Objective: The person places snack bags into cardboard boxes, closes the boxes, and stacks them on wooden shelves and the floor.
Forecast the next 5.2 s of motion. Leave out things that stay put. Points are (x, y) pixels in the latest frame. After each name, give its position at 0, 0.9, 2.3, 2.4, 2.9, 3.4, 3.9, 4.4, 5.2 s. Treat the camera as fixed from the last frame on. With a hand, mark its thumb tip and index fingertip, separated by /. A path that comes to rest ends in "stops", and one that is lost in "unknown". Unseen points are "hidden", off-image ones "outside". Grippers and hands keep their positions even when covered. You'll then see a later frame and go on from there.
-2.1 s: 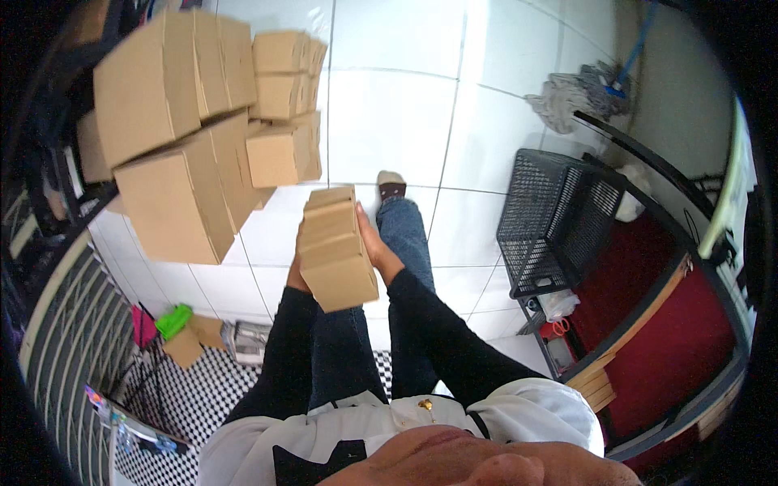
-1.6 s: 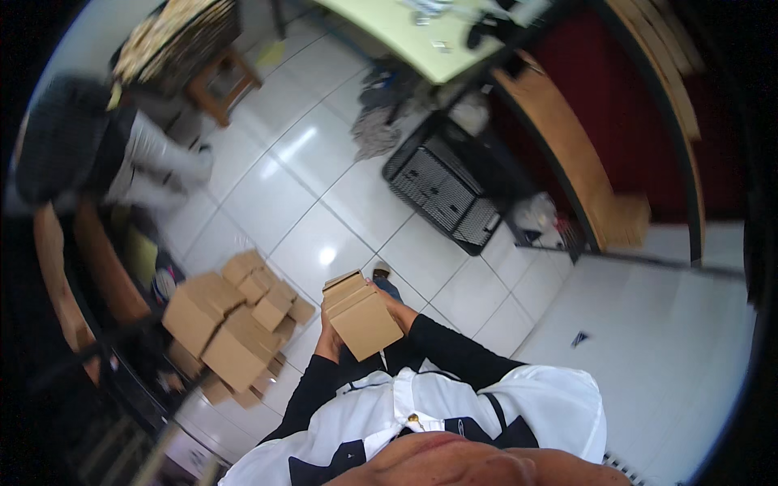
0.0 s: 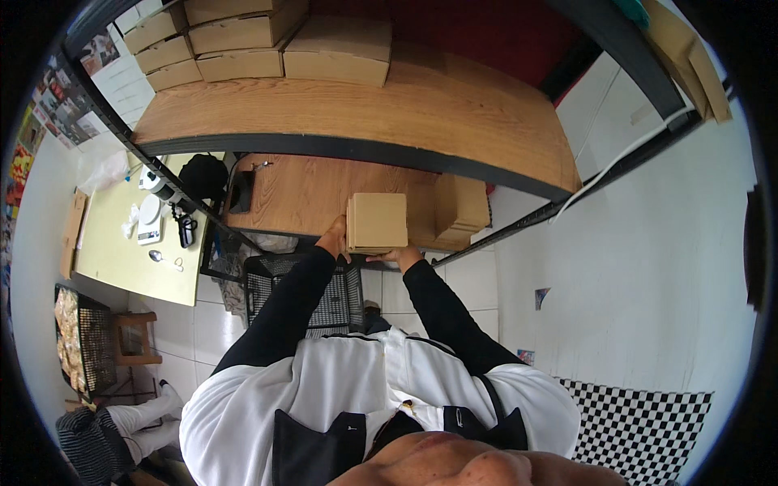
stack of small cardboard boxes: (377, 222) (376, 212) (395, 208) (396, 205) (392, 198) (389, 205) (380, 202) (389, 246) (381, 232)
left hand: (342, 212)/(355, 226) (338, 198)/(349, 206) (359, 190)/(359, 193) (366, 189)/(370, 185) (370, 184)/(381, 187) (369, 203)/(376, 202) (358, 193)/(367, 194) (369, 252)/(376, 249) (362, 213)/(364, 215)
right hand: (392, 220)/(373, 227) (391, 214)/(374, 221) (436, 190)/(425, 188) (435, 189)/(424, 187) (427, 187)/(418, 187) (426, 208)/(418, 207) (417, 199)/(408, 199) (419, 255)/(408, 256) (404, 229)/(393, 234)

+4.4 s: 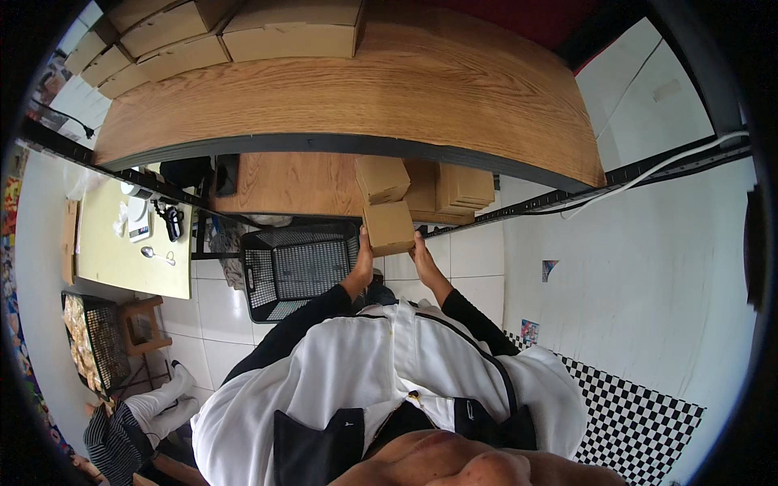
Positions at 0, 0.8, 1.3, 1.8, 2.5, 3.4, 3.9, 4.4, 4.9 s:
stack of small cardboard boxes: (388, 219) (382, 197) (384, 192) (384, 187) (382, 191) (384, 195) (385, 196) (390, 177) (390, 177)
left hand: (363, 231)/(372, 225) (356, 186)/(360, 186) (360, 160)/(364, 154) (359, 188)/(359, 182) (360, 173)/(360, 159) (353, 197)/(355, 188) (368, 188)/(368, 176) (315, 284)/(316, 283) (345, 404)/(344, 403)
right hand: (418, 234)/(407, 231) (403, 201)/(392, 206) (411, 162)/(417, 154) (400, 193)/(406, 181) (408, 164)/(421, 154) (404, 181)/(409, 179) (408, 203)/(401, 205) (401, 265)/(401, 265) (367, 276)/(367, 272)

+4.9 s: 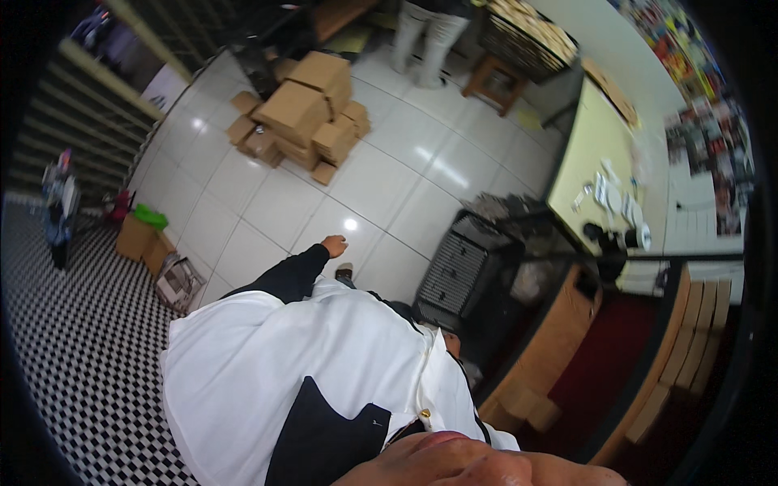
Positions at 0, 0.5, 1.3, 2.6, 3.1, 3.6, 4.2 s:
left hand: (348, 246)/(345, 240) (294, 234)/(291, 235) (321, 175)/(321, 177) (310, 156)/(308, 161) (329, 164)/(329, 169) (325, 161)/(324, 170) (323, 156)/(324, 158)
right hand: (444, 335)/(444, 334) (408, 260)/(412, 256) (439, 188)/(440, 189) (395, 136)/(396, 139) (383, 128)/(384, 130) (349, 143)/(353, 142) (327, 141)/(333, 143)

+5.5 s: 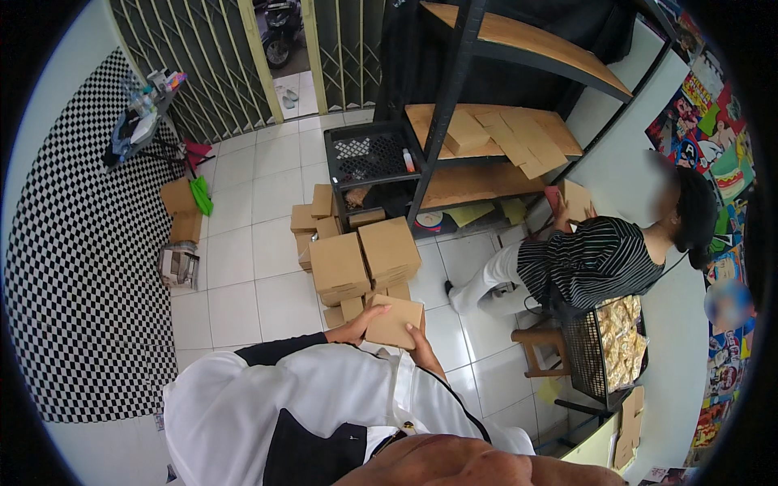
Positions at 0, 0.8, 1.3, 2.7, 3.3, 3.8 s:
stack of small square cardboard boxes: (394, 322) (395, 314) (357, 303) (307, 380) (282, 470) outside
left hand: (387, 308)/(394, 307) (388, 316)/(397, 296) (354, 305)/(361, 277) (318, 372)/(345, 342) (295, 457)/(327, 433) outside
right hand: (408, 326)/(419, 311) (434, 322)/(424, 307) (386, 310)/(403, 296) (360, 398)/(360, 377) outside/(324, 474) outside

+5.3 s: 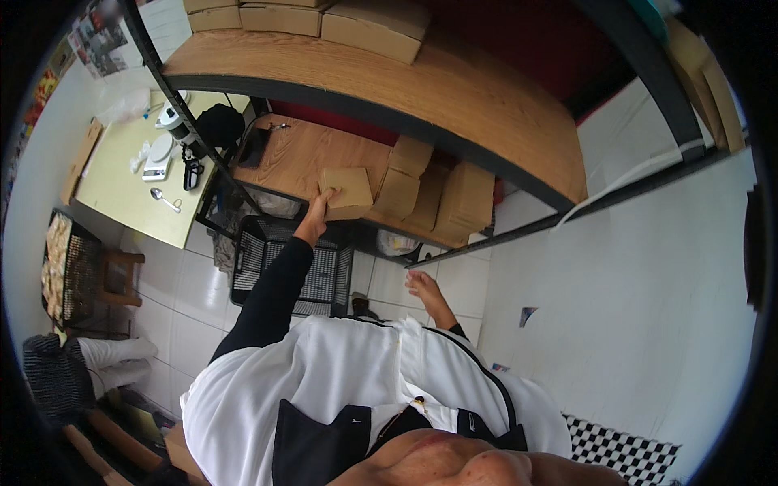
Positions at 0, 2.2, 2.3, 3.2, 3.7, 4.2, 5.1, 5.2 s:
stack of small square cardboard boxes: (346, 192) (344, 183) (345, 183) (357, 184) (363, 182) (363, 182) hidden hidden
left hand: (339, 190)/(325, 183) (316, 196)/(320, 193) (317, 197)/(321, 194) (338, 202)/(328, 195) (332, 314)/(330, 312) (300, 391)/(296, 390) (286, 421)/(285, 419) (280, 425)/(281, 424)
right hand: (410, 277)/(408, 273) (353, 206)/(351, 165) (353, 206)/(350, 166) (395, 213)/(422, 187) (401, 246)/(419, 227) (369, 315)/(367, 307) (303, 338)/(299, 330) (294, 334)/(290, 326)

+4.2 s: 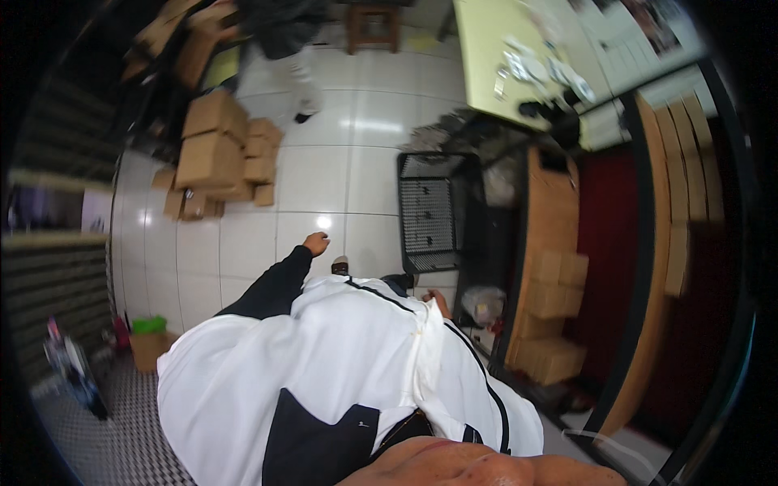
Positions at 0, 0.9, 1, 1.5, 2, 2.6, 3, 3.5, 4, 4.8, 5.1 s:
flat rectangular cardboard box: hidden (182, 176) (182, 176) (182, 176) (182, 176) (182, 176) (194, 176) (193, 173) (190, 183) (157, 171) (186, 152)
left hand: (332, 239)/(329, 234) (289, 227)/(288, 225) (282, 221)/(281, 220) (245, 208)/(246, 209) (201, 211)/(203, 214) (197, 187)/(200, 190) (203, 179)/(205, 186) (201, 176)/(208, 184) (197, 190)/(201, 195) (166, 175)/(175, 174) (190, 155)/(202, 157)
right hand: (424, 296)/(428, 291) (388, 234)/(392, 228) (388, 224)/(393, 218) (373, 166)/(376, 162) (328, 173)/(332, 169) (283, 187)/(291, 185) (295, 193)/(304, 194) (295, 194)/(304, 195) (288, 191)/(295, 192) (200, 157)/(210, 162) (210, 147)/(222, 147)

